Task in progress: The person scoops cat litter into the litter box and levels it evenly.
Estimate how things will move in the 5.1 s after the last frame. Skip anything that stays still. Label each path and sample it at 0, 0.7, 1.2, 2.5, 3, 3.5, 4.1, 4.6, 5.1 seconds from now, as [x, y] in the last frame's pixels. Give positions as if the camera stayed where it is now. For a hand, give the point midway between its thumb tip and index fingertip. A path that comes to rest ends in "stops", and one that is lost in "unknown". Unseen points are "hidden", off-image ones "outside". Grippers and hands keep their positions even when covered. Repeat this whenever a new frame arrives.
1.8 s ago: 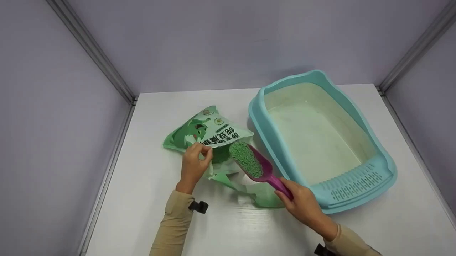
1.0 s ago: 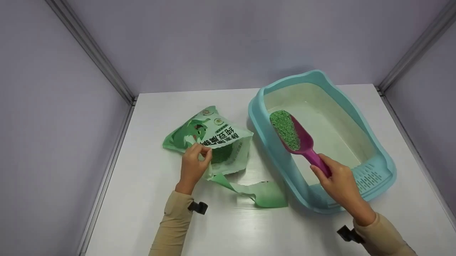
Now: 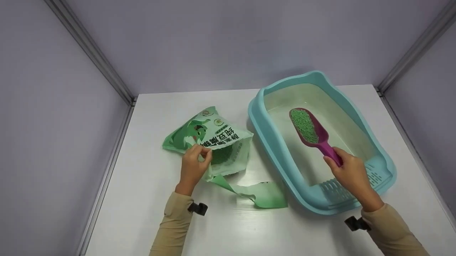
magenta plastic scoop: [316, 136] [318, 136] [316, 131] [315, 142] [320, 142] [328, 143] [332, 138] [324, 133] [316, 130]
right hand: [325, 153] [328, 149] [329, 142] [331, 148] [334, 146] [342, 148] [347, 144] [340, 143] [335, 145]

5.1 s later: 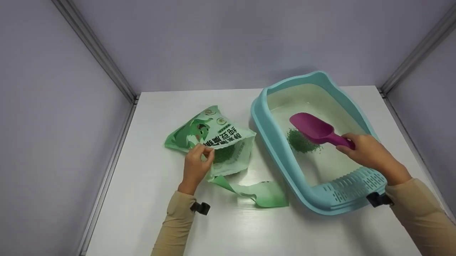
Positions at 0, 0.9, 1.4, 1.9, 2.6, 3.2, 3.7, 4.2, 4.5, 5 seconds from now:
magenta plastic scoop: [319, 131] [303, 132] [291, 138] [280, 146] [266, 156] [255, 162] [251, 162] [246, 161] [243, 160] [240, 160]
right hand: [338, 146] [323, 146] [312, 152] [301, 158] [288, 165] [277, 170] [272, 169] [266, 168] [260, 165] [256, 167]

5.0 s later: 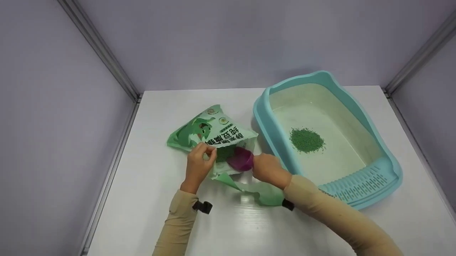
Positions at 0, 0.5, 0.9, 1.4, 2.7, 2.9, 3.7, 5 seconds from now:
right hand: [258, 167] [251, 169] [251, 169] [248, 168] [247, 167] [246, 168] [248, 167] [257, 178]

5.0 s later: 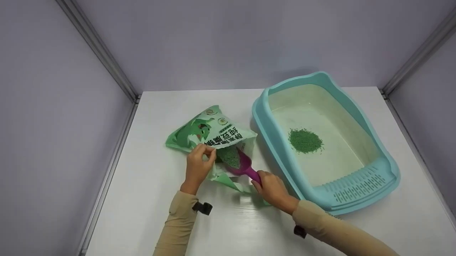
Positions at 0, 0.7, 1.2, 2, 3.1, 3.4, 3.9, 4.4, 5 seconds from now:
magenta plastic scoop: [241, 164] [245, 167] [247, 167] [252, 169] [257, 169] [260, 167] [263, 166] [267, 160] [280, 144]
right hand: [256, 179] [257, 181] [261, 183] [266, 185] [272, 184] [276, 182] [279, 181] [283, 176] [295, 162]

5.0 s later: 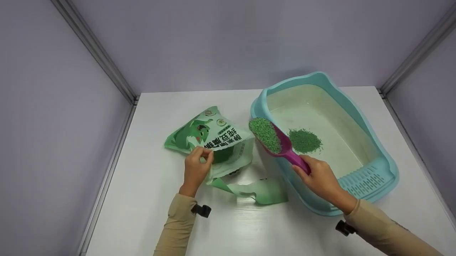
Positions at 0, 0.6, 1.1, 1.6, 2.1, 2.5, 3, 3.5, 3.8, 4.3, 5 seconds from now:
magenta plastic scoop: [279, 144] [294, 135] [305, 129] [309, 129] [310, 132] [310, 134] [311, 137] [314, 138] [316, 137] [309, 140] [322, 138]
right hand: [294, 163] [307, 154] [316, 148] [319, 146] [322, 147] [322, 148] [323, 150] [326, 149] [327, 147] [322, 148] [334, 146]

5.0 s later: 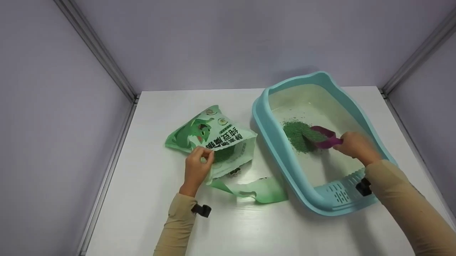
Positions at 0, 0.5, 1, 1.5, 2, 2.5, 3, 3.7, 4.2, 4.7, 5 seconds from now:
magenta plastic scoop: [323, 138] [329, 139] [332, 143] [336, 139] [331, 139] [325, 138] [321, 136] [320, 129] [318, 122] [306, 123] [298, 124]
right hand: [336, 146] [342, 147] [346, 150] [350, 148] [347, 148] [340, 148] [337, 147] [338, 146] [337, 143] [327, 142] [319, 143]

